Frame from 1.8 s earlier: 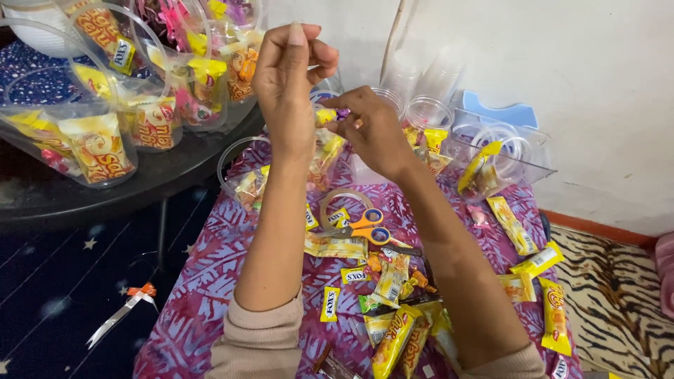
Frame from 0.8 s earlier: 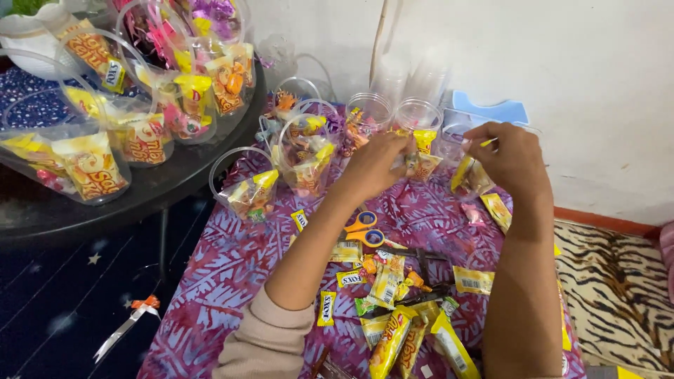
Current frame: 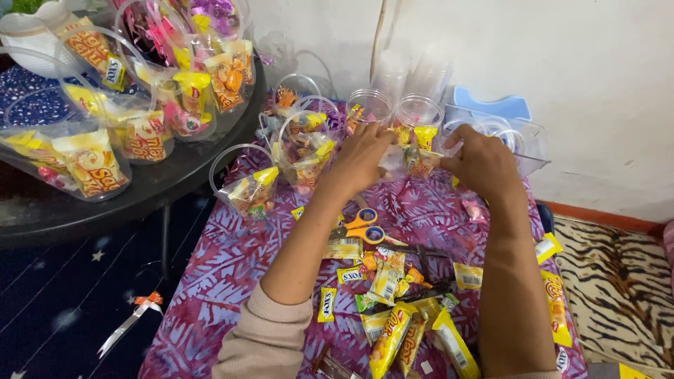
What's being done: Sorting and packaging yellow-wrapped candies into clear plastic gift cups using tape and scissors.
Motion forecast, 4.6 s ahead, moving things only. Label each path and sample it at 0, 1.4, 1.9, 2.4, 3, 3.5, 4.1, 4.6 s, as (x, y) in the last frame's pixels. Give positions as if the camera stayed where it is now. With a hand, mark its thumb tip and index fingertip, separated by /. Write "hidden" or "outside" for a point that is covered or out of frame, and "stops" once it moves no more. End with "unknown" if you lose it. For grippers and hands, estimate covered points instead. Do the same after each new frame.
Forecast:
roll of clear tape: (350, 211) (370, 189) (377, 185) (392, 178) (386, 182) (386, 177) (388, 176) (382, 172)
left hand: (386, 174)/(393, 144) (370, 151)/(377, 142) (371, 137)/(373, 146) (380, 162)/(383, 152) (377, 170)/(379, 164) (389, 170)/(386, 161) (387, 186)/(384, 174) (378, 188)/(371, 177)
right hand: (442, 165)/(449, 151) (364, 196)/(366, 180) (402, 181)/(396, 166) (414, 171)/(412, 156) (411, 175)/(413, 155) (412, 167)/(407, 156) (408, 166)/(408, 156) (404, 207)/(415, 199)

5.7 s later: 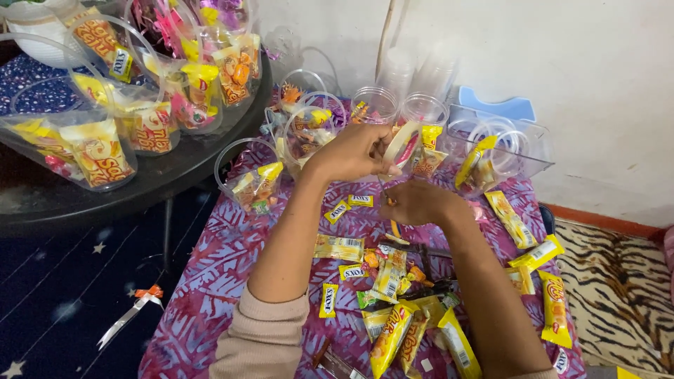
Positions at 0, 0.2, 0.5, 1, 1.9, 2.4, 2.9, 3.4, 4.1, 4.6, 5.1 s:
roll of clear tape: (401, 145) (400, 143) (395, 134) (386, 136) (406, 151) (412, 160) (406, 137) (400, 128) (400, 120) (395, 111) (402, 112)
orange-handled scissors: (393, 216) (393, 202) (402, 200) (403, 201) (400, 209) (398, 211) (401, 208) (409, 199) (406, 197) (399, 194) (406, 190)
left hand: (395, 170)/(387, 157) (396, 166)/(388, 154) (386, 158)/(383, 144) (385, 155)/(380, 144) (399, 176)/(390, 163) (400, 185)/(393, 173) (406, 168)/(392, 156) (405, 156)/(388, 150) (410, 148)/(391, 141) (408, 139)/(389, 132) (412, 145)/(391, 136)
right hand: (378, 208)/(396, 213) (384, 202)/(402, 208) (396, 206)/(407, 213) (416, 207)/(400, 196) (401, 227)/(395, 203) (394, 225)/(399, 205) (404, 227)/(396, 192) (417, 216)/(401, 180) (416, 218)/(401, 185) (388, 218)/(399, 189) (421, 199)/(403, 181)

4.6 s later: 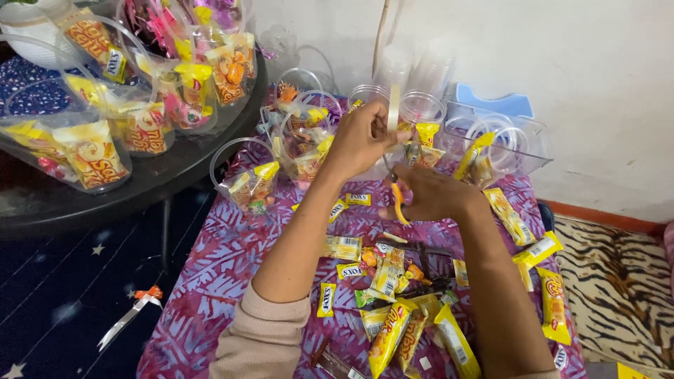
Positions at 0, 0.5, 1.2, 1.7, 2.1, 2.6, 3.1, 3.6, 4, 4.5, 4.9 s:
roll of clear tape: (394, 109) (400, 111) (395, 142) (394, 157) (408, 163) (411, 153) (396, 167) (385, 172) (378, 184) (372, 184) (371, 191)
orange-handled scissors: (398, 193) (405, 189) (382, 221) stops
left hand: (406, 138)/(387, 131) (410, 144)/(390, 135) (403, 136)/(391, 136) (396, 140)/(385, 141) (375, 123)/(372, 130) (393, 127)/(387, 133) (379, 129)/(378, 134) (369, 145)/(368, 135) (367, 144)/(372, 132) (367, 137)/(368, 133) (367, 131)/(373, 117)
right hand: (387, 217)/(398, 188) (420, 198)/(402, 180) (400, 223)/(391, 215) (411, 200)/(405, 179) (425, 149)/(418, 138) (420, 145)/(416, 132) (401, 155)/(399, 145) (379, 164)/(385, 153) (373, 166)/(383, 160) (381, 189)/(373, 159) (377, 177)/(375, 148)

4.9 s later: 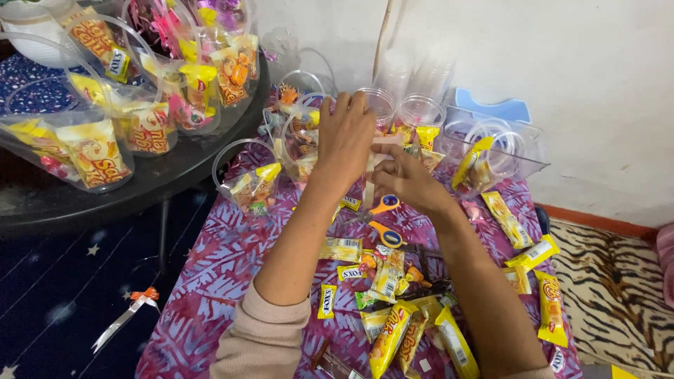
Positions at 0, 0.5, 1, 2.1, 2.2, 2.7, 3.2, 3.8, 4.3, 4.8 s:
roll of clear tape: (369, 192) (365, 193) (366, 193) (366, 189) (366, 188) (374, 190) (373, 191) (372, 193) (371, 194) (375, 224)
orange-handled scissors: (377, 218) (377, 218) (377, 218) (377, 218) (380, 220) (414, 220) (398, 222) (413, 183) (406, 182) (404, 202)
left hand: (364, 132)/(370, 118) (366, 129)/(369, 115) (367, 126)/(374, 111) (375, 127)/(371, 120) (376, 128)/(372, 121) (370, 130)/(372, 118) (371, 133)/(373, 119) (376, 139)/(383, 122) (381, 140)/(387, 125) (386, 141)/(389, 125)
right hand: (374, 178)/(372, 150) (368, 172)/(368, 149) (369, 167)/(374, 148) (398, 236)/(387, 200) (400, 236)/(389, 203) (436, 233)/(419, 206) (422, 234)/(394, 209) (430, 207)/(421, 167) (422, 203)/(409, 170) (425, 214)/(404, 192)

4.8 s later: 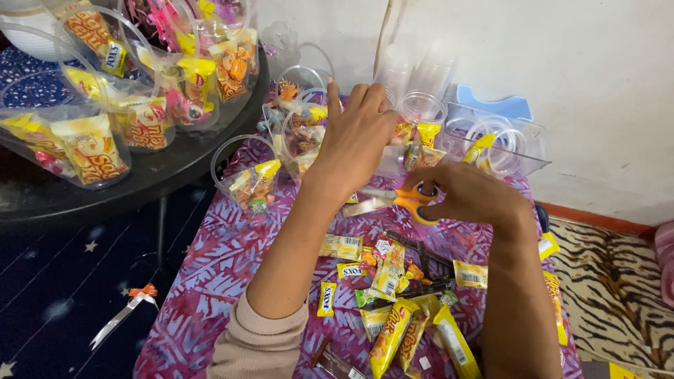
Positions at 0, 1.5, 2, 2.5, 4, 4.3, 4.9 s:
orange-handled scissors: (405, 199) (394, 221) stops
small cut piece of tape: hidden (415, 141) (420, 145) (427, 146) (434, 141) (426, 144) (430, 140)
left hand: (389, 136)/(392, 121) (421, 148)/(416, 144) (423, 147)/(412, 142) (429, 147)/(410, 140) (429, 137)/(409, 139) stops
right hand: (427, 211)/(405, 188) (436, 170)/(433, 170) (442, 151)/(439, 153) (431, 158)/(441, 150) (444, 146)/(443, 146) (422, 159)/(436, 146) (441, 147)/(442, 147)

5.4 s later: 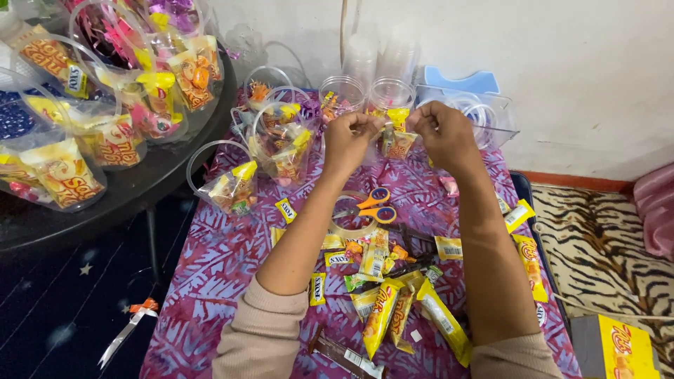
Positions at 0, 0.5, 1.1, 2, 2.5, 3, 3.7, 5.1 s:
small cut piece of tape: (396, 122) (398, 114) (395, 113) (398, 116) (414, 115) (482, 97) (506, 129) (504, 131)
left hand: (383, 124)/(379, 125) (384, 119)/(378, 119) (382, 120)/(377, 120) (384, 117)/(381, 110) (390, 124)/(393, 100) (389, 116)/(368, 90) (378, 127)/(362, 97) (379, 131)/(363, 97)
right hand: (417, 123)/(414, 125) (422, 113)/(418, 117) (402, 115)/(410, 106) (410, 122)/(414, 122) (419, 120)/(419, 122) (488, 98)/(487, 102) (510, 128)/(509, 139) (506, 131)/(515, 154)

